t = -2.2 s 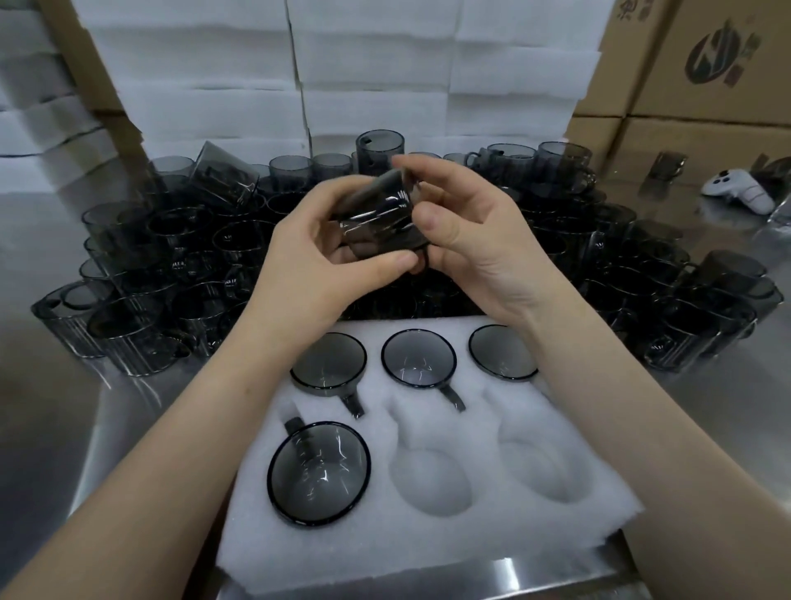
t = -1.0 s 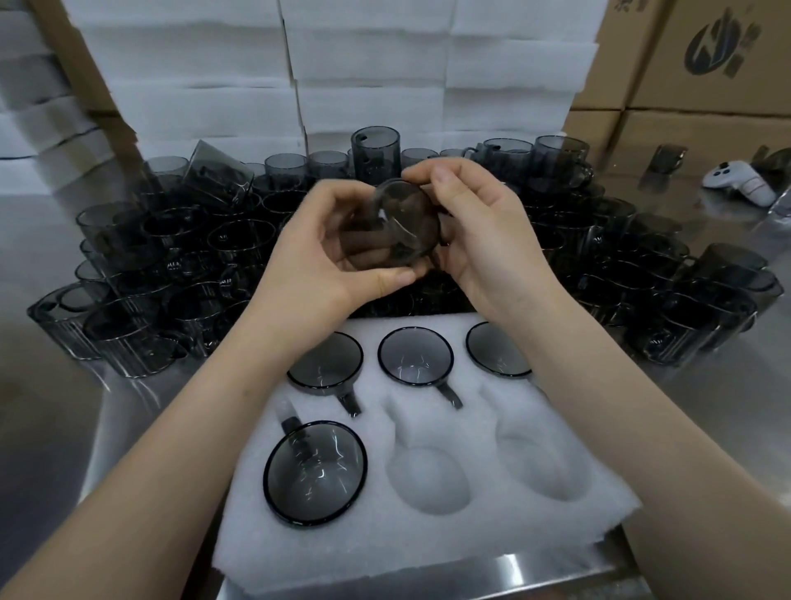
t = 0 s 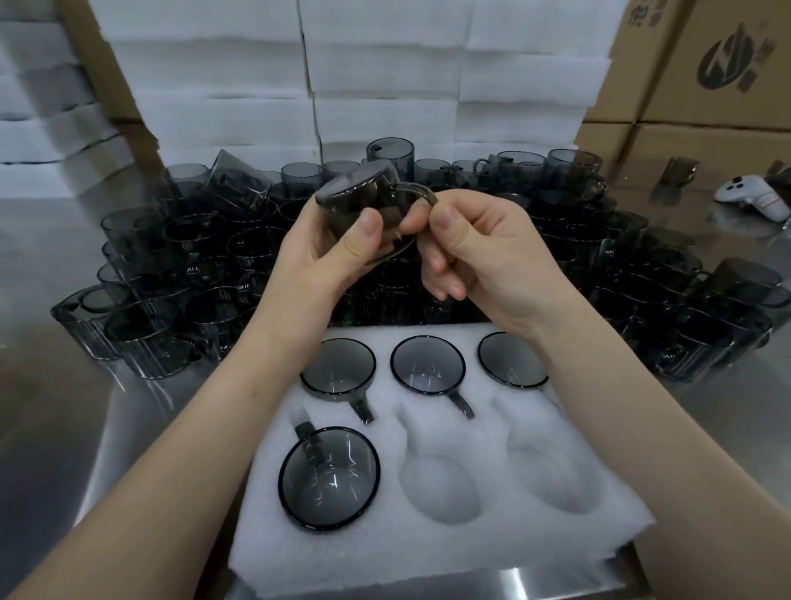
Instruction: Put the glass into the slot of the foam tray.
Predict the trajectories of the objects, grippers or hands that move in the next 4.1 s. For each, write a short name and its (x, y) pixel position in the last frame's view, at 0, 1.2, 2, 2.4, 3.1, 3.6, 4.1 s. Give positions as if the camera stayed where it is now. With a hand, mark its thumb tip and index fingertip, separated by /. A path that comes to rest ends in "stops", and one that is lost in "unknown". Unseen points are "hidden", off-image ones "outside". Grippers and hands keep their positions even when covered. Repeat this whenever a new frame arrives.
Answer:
smoky glass mug: (366, 210) (372, 211) (382, 212) (381, 216) (368, 196) (374, 206) (394, 245)
left hand: (400, 210)/(379, 189) (403, 257)/(359, 185) (390, 249)/(363, 164) (393, 251)/(369, 165) (389, 245)/(345, 170) (393, 219)/(371, 191) (444, 274)/(403, 189)
right hand: (429, 205)/(405, 229) (406, 240)/(393, 223) (417, 271)/(374, 184) (414, 280)/(359, 197) (432, 185)/(458, 191) (416, 213)/(410, 178) (394, 211)/(387, 171)

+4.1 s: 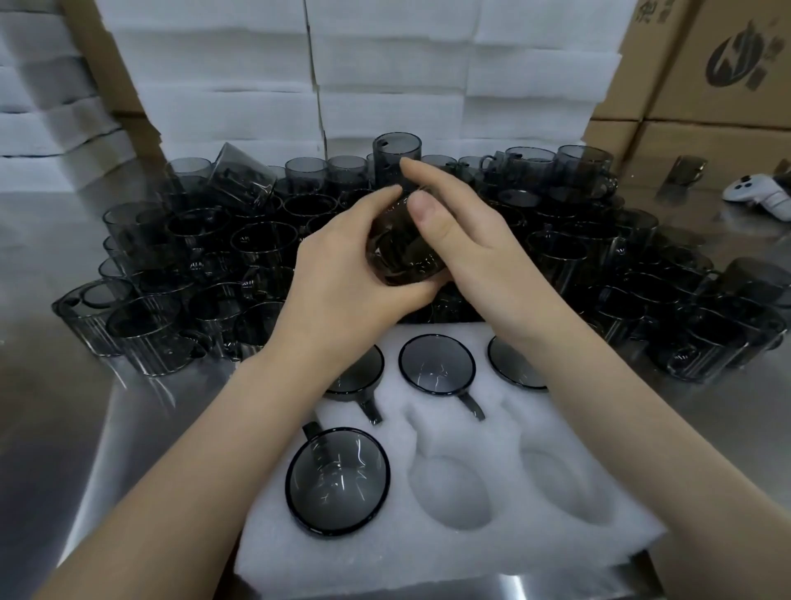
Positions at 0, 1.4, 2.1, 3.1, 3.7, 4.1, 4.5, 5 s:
smoky glass mug: (403, 241) (424, 205) (426, 235) (408, 238) (462, 429) (463, 446) (452, 468) (459, 473)
left hand: (454, 272)/(412, 185) (431, 270)/(403, 159) (429, 268)/(425, 149) (418, 303)/(411, 127) (436, 319)/(452, 324) (447, 333)/(459, 340) (444, 328)/(450, 334) (420, 266)/(436, 276)
right hand: (404, 206)/(396, 166) (444, 165)/(370, 195) (422, 200)/(380, 180) (379, 281)/(383, 187) (450, 485)/(409, 380) (453, 514)/(434, 403) (436, 534)/(393, 375) (499, 247)/(474, 256)

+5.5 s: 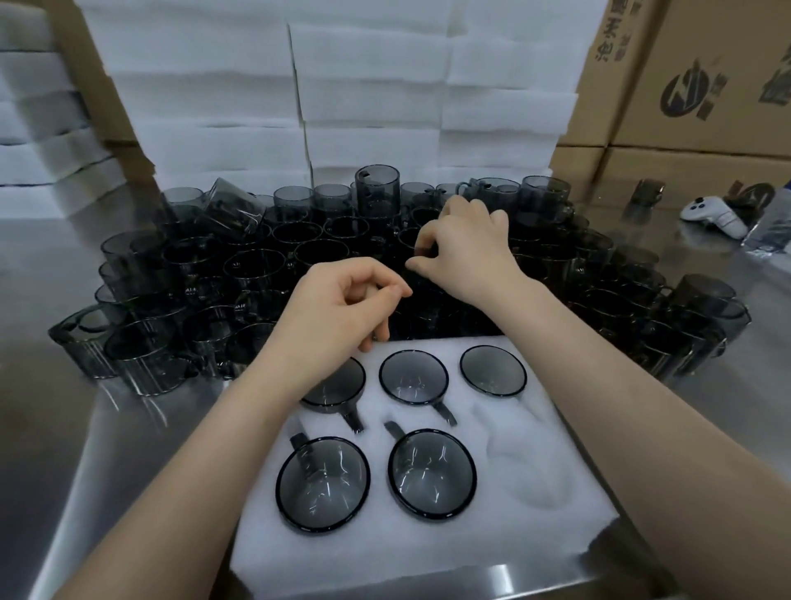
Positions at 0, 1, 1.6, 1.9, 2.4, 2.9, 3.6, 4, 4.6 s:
smoky glass mug: (423, 254) (374, 250) (393, 271) (375, 247) (394, 271) (377, 239) (392, 267) (382, 252) (377, 246)
left hand: (394, 286)/(409, 296) (408, 271)/(361, 202) (406, 306)/(396, 219) (395, 285)/(376, 210) (411, 307)/(401, 223) (414, 266)/(356, 209) (415, 313)/(402, 231) (400, 289)/(386, 225) (397, 257)/(368, 213)
right hand: (401, 256)/(413, 252) (379, 263)/(365, 219) (394, 219)/(411, 244) (404, 237)/(388, 223) (369, 246)/(409, 248) (416, 210)/(363, 216) (400, 221)/(416, 242) (404, 248)/(384, 217) (387, 251)/(384, 183)

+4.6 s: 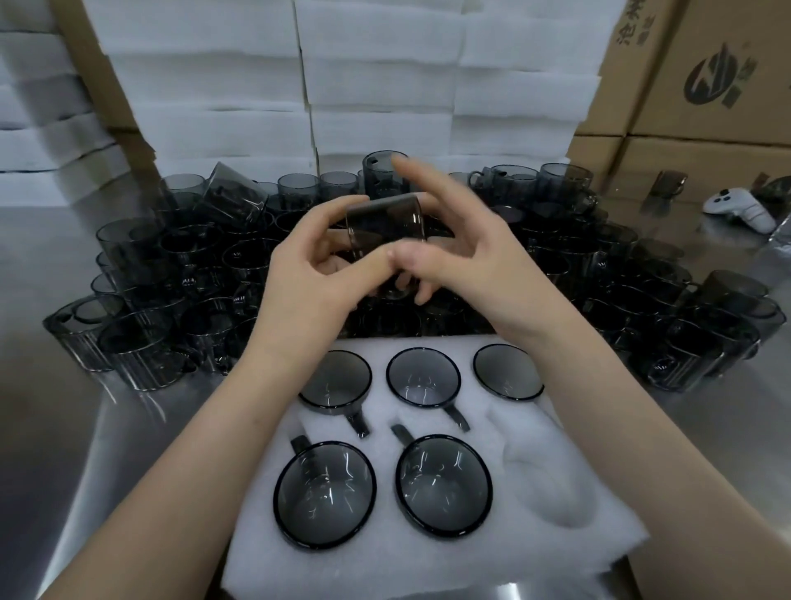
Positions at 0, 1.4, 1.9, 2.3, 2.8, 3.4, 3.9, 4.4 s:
smoky glass mug: (386, 235) (359, 251) (368, 243) (389, 246) (403, 242) (413, 248) (403, 263) (412, 256)
left hand: (407, 246)/(376, 199) (344, 206)/(357, 225) (365, 215)/(349, 218) (381, 222)/(369, 186) (421, 267)/(391, 204) (429, 287)/(405, 189) (415, 303)/(407, 190) (447, 313)/(390, 154)
right hand: (397, 240)/(394, 166) (382, 274)/(374, 279) (378, 248)/(413, 290) (386, 256)/(393, 179) (403, 222)/(387, 191) (423, 199)/(378, 232) (418, 207)/(384, 211) (414, 196)/(367, 219)

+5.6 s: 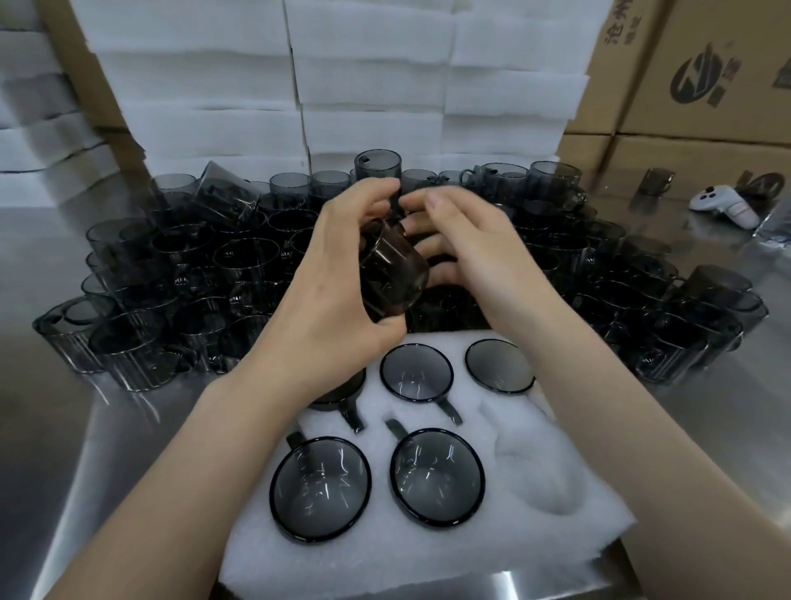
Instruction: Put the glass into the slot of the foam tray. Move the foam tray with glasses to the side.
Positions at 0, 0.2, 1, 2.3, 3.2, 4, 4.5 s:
smoky glass mug: (436, 476) (436, 476) (436, 476) hidden hidden hidden (777, 229)
smoky glass mug: (391, 268) (393, 265) (549, 449) hidden hidden hidden outside
white foam tray: (424, 454) (424, 454) (424, 454) hidden hidden hidden (789, 251)
left hand: (398, 313)/(403, 183) (409, 316)/(399, 170) (395, 255)/(413, 271) unknown
right hand: (425, 195)/(398, 204) (364, 294)/(370, 212) (517, 497)/(475, 400) unknown

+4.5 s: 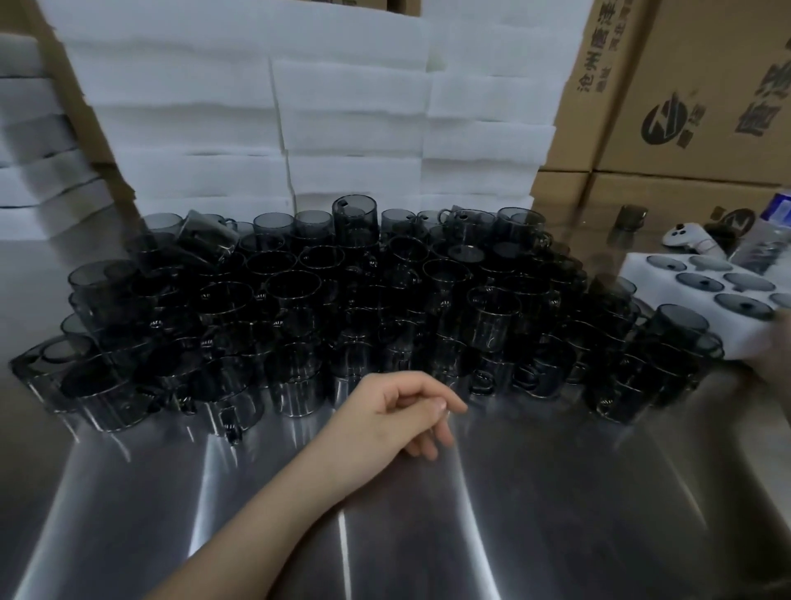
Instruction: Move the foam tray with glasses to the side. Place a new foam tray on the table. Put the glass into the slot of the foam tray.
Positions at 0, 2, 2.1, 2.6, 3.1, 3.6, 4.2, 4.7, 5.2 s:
white foam tray: (350, 35) (318, 16) (312, 3) (338, 191) (381, 497) (389, 500) stops
smoky glass mug: (489, 317) (489, 317) (489, 317) (489, 317) (489, 317) (490, 312) (369, 297) (368, 295) (375, 311)

